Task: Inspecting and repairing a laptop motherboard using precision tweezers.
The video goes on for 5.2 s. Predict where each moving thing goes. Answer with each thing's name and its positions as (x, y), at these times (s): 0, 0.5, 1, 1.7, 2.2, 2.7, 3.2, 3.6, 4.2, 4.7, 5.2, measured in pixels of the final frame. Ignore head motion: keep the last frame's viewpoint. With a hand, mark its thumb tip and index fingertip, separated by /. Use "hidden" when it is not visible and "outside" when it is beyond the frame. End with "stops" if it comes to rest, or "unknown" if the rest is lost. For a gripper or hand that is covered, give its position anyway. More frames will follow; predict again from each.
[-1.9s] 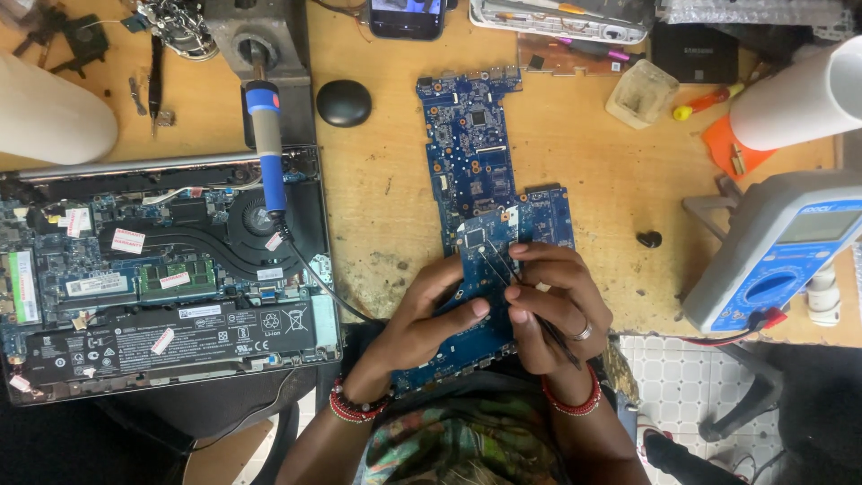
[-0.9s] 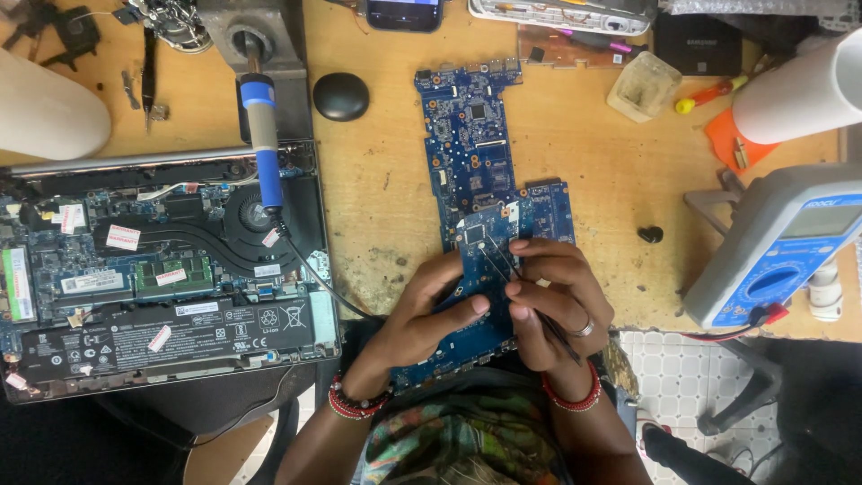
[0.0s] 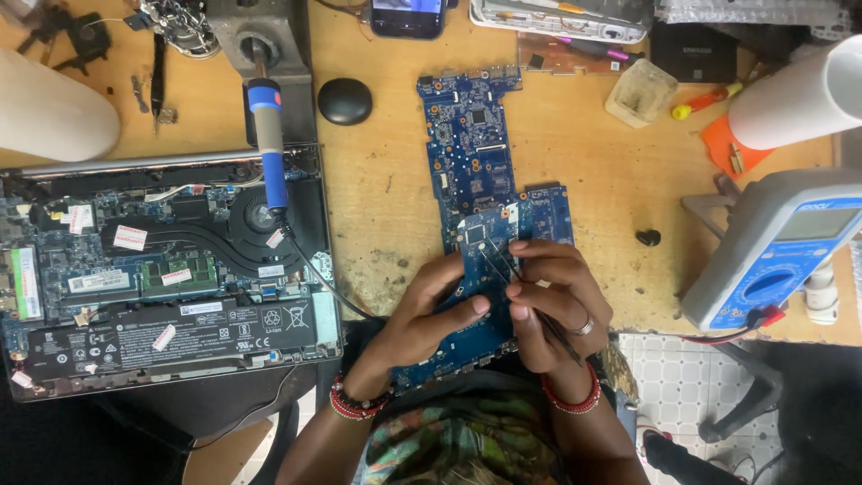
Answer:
black precision tweezers: (529, 299) (555, 289) (559, 285) (581, 285) (579, 280) stops
left hand: (481, 303)/(503, 249) (488, 307)/(493, 300) (490, 315)/(512, 273) (491, 310)/(509, 282) (491, 308)/(509, 280) (492, 309)/(505, 284) (491, 306)/(512, 272) (492, 307)/(508, 278) stops
right hand: (514, 301)/(502, 286) (540, 299)/(561, 277) (538, 287)/(555, 276) (556, 283)/(559, 267) (552, 275)/(553, 263) (555, 273)/(554, 262) stops

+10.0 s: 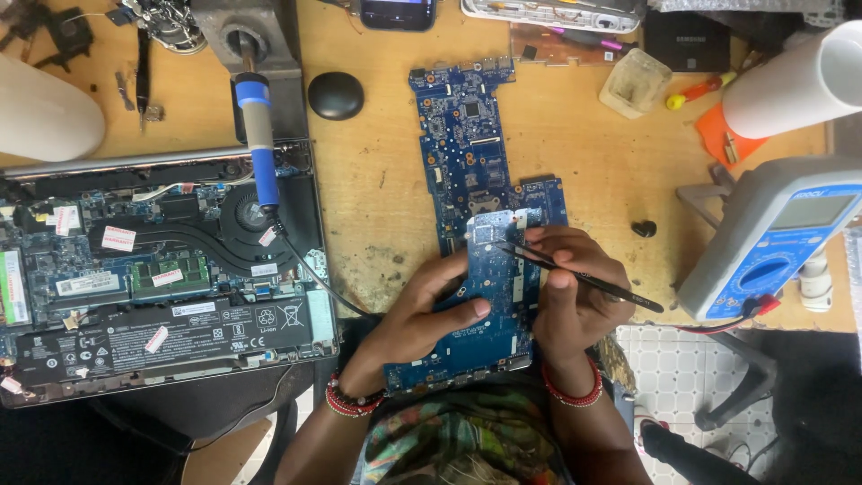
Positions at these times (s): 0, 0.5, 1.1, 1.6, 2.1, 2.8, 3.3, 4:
black precision tweezers: (579, 276) (580, 276) (581, 277) (584, 275) (586, 276) (589, 277) (597, 277) (616, 283)
left hand: (492, 306)/(510, 268) (492, 306)/(509, 273) (493, 307)/(511, 266) (494, 306)/(510, 279) (493, 306)/(512, 267) (484, 308)/(503, 249) (486, 309)/(505, 251) (493, 309)/(520, 278)
right hand: (558, 270)/(557, 258) (558, 269)/(558, 258) (562, 268)/(563, 257) (564, 268)/(563, 256) (568, 268)/(565, 260) (568, 269)/(564, 261) (583, 272)/(579, 260) (596, 263)/(623, 266)

